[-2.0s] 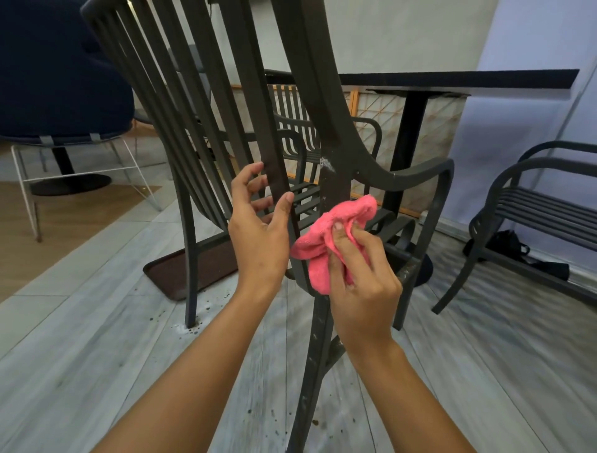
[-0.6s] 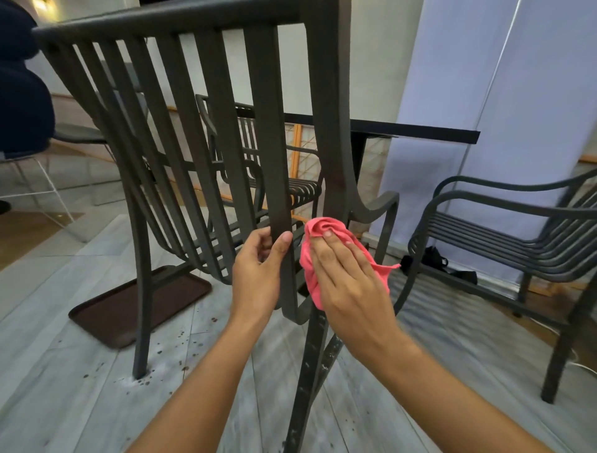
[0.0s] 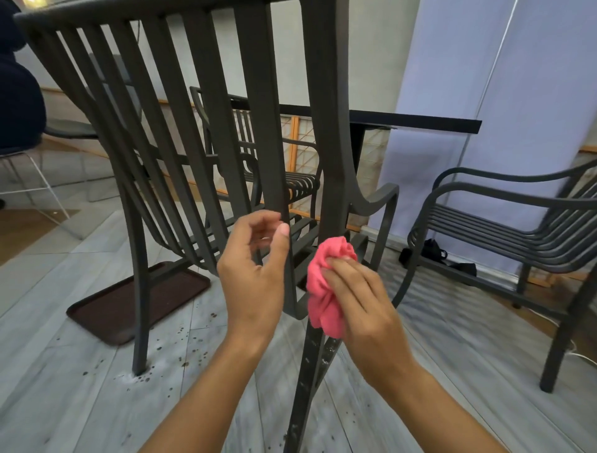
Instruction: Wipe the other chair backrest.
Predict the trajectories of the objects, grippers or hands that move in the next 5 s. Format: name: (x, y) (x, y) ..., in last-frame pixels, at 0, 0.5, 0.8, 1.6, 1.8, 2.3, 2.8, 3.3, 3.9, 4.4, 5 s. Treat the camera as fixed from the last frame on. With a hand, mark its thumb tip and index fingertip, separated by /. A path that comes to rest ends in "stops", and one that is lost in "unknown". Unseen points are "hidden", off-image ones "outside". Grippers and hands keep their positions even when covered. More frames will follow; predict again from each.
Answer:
pink cleaning cloth: (325, 280) (345, 242) (333, 252) (323, 288) (321, 293) (334, 281) (345, 298) (335, 310) (329, 350) (338, 284) (332, 316)
left hand: (283, 224)/(281, 214) (338, 200)/(329, 190) (333, 199)/(328, 193) (334, 201)/(324, 195) (334, 202)/(325, 194) (333, 216)/(329, 216) (332, 243)/(328, 240) (345, 251)/(334, 247) (345, 255)/(336, 250) (328, 244)/(330, 277) (343, 256)/(336, 259)
right hand: (328, 290)/(329, 259) (364, 229)/(366, 202) (330, 248)/(345, 225) (326, 285)/(334, 271) (325, 292)/(332, 277) (339, 280)/(339, 258) (319, 313)/(302, 291) (322, 327)/(310, 311) (323, 355)/(331, 331) (351, 265)/(353, 243) (347, 299)/(339, 286)

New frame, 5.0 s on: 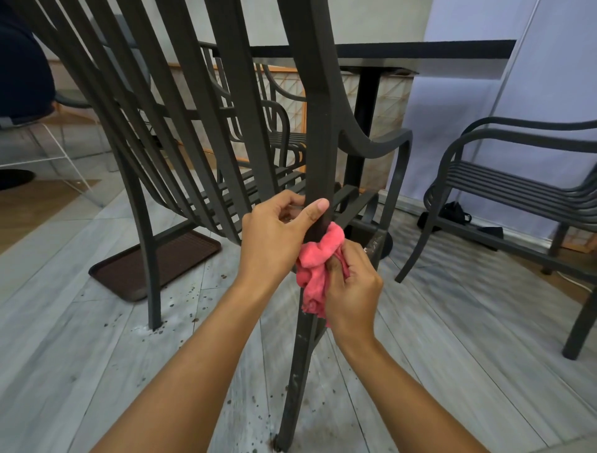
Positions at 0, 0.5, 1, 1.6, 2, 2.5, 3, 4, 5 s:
pink cleaning cloth: (316, 266) (312, 279) (307, 282) (320, 267) (315, 264) (317, 279) (319, 291) (307, 322) (304, 341)
left hand: (323, 198)/(318, 203) (326, 201)/(318, 203) (320, 325)/(325, 310) (333, 273)/(304, 245) (326, 271)/(298, 234) (314, 282)/(311, 263) (312, 297)/(304, 273) (301, 301)/(302, 283) (297, 331)/(302, 323)
right hand: (332, 249)/(325, 235) (324, 265)/(329, 243) (314, 268)/(326, 263) (337, 212)/(346, 209) (307, 209)/(314, 183) (307, 211)/(317, 182) stops

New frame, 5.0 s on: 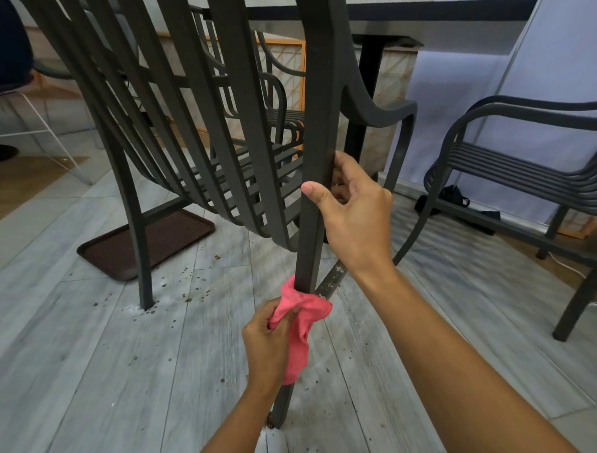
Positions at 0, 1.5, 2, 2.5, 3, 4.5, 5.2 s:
pink cleaning cloth: (298, 320) (307, 294) (305, 288) (298, 298) (299, 299) (305, 310) (293, 320)
left hand: (291, 310)/(297, 302) (321, 286)/(299, 288) (307, 289)/(294, 282) (288, 279)/(286, 250) (320, 242)/(310, 231) (318, 269)/(305, 264) (319, 270)/(302, 273)
right hand: (303, 179)/(319, 149) (327, 245)/(322, 236) (292, 292)/(314, 278) (305, 290)/(316, 275) (297, 293)/(315, 274) (313, 300)/(323, 288) (295, 308)/(306, 313)

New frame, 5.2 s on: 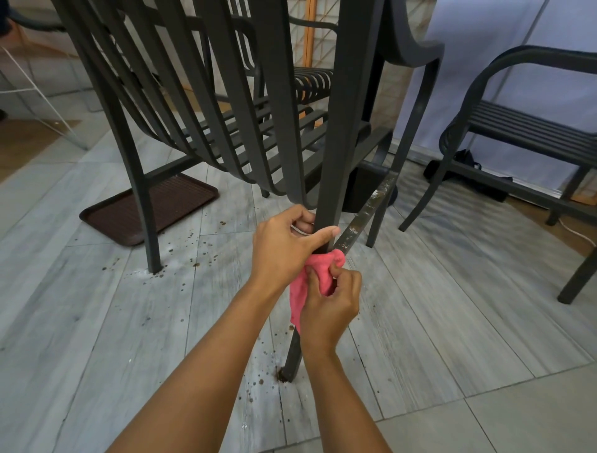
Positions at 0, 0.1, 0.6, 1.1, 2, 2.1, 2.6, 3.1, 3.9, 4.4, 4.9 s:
pink cleaning cloth: (310, 278) (307, 285) (305, 303) (322, 325) (300, 320) (301, 323) (300, 339) (309, 285) (311, 295) (303, 327) (300, 338)
left hand: (340, 226)/(322, 229) (339, 226)/(321, 229) (338, 228)/(321, 228) (322, 259)/(313, 246) (326, 262)/(316, 259) (327, 263)/(317, 258) (293, 290)/(294, 279) (302, 315)/(305, 288) (308, 292)/(310, 282) (301, 320)/(304, 312) (298, 333)/(300, 326)
right hand: (311, 267)/(323, 271) (310, 275)/(322, 277) (311, 295)/(315, 298) (335, 314)/(342, 298) (306, 313)/(310, 303) (305, 317)/(310, 307) (312, 324)/(314, 324) (316, 279)/(326, 283) (321, 229)/(340, 209) (323, 229)/(338, 212) (313, 246)/(337, 220)

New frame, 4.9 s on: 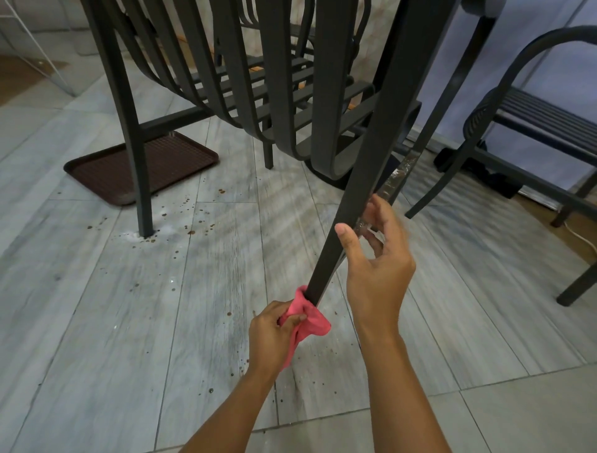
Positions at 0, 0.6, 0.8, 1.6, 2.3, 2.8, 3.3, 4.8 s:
pink cleaning cloth: (304, 320) (306, 303) (306, 303) (304, 319) (297, 334) (299, 319) (294, 342) (295, 359)
left hand: (302, 314)/(305, 307) (305, 300)/(305, 280) (315, 309)/(310, 277) (316, 322)/(305, 308) (301, 332)/(302, 325) (302, 309)/(304, 294) (295, 322)/(301, 324) (296, 328)/(302, 340)
right hand: (340, 220)/(370, 193) (315, 277)/(338, 264) (317, 278)/(321, 267) (314, 280)/(321, 274) (314, 279)/(321, 271) (316, 280)/(320, 272) (315, 279)/(321, 270) (306, 348)/(300, 332)

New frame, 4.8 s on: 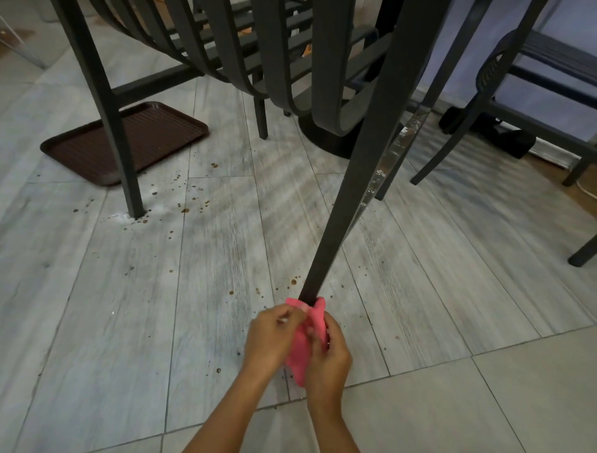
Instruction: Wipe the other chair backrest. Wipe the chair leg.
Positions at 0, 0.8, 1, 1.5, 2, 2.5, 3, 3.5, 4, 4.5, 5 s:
pink cleaning cloth: (304, 336) (298, 333) (295, 337) (298, 341) (299, 325) (294, 337) (355, 352) (490, 254) (410, 180) (358, 215) (353, 210)
left hand: (303, 305)/(310, 317) (297, 276)/(310, 281) (296, 276)/(309, 279) (298, 279)/(309, 283) (297, 283)/(307, 295) (296, 283)/(306, 291) (291, 276)/(299, 276) (354, 249)/(345, 223) (371, 197)/(343, 167) (364, 195)/(355, 181) (370, 193)/(346, 184)
right hand: (315, 324)/(307, 308) (318, 312)/(308, 298) (317, 313)/(301, 301) (316, 320)/(303, 322) (300, 307)/(306, 309) (296, 321)/(300, 317) (349, 320)/(349, 323) (471, 226)/(469, 213) (415, 152)/(403, 134) (361, 201)/(340, 203) (351, 213)/(335, 199)

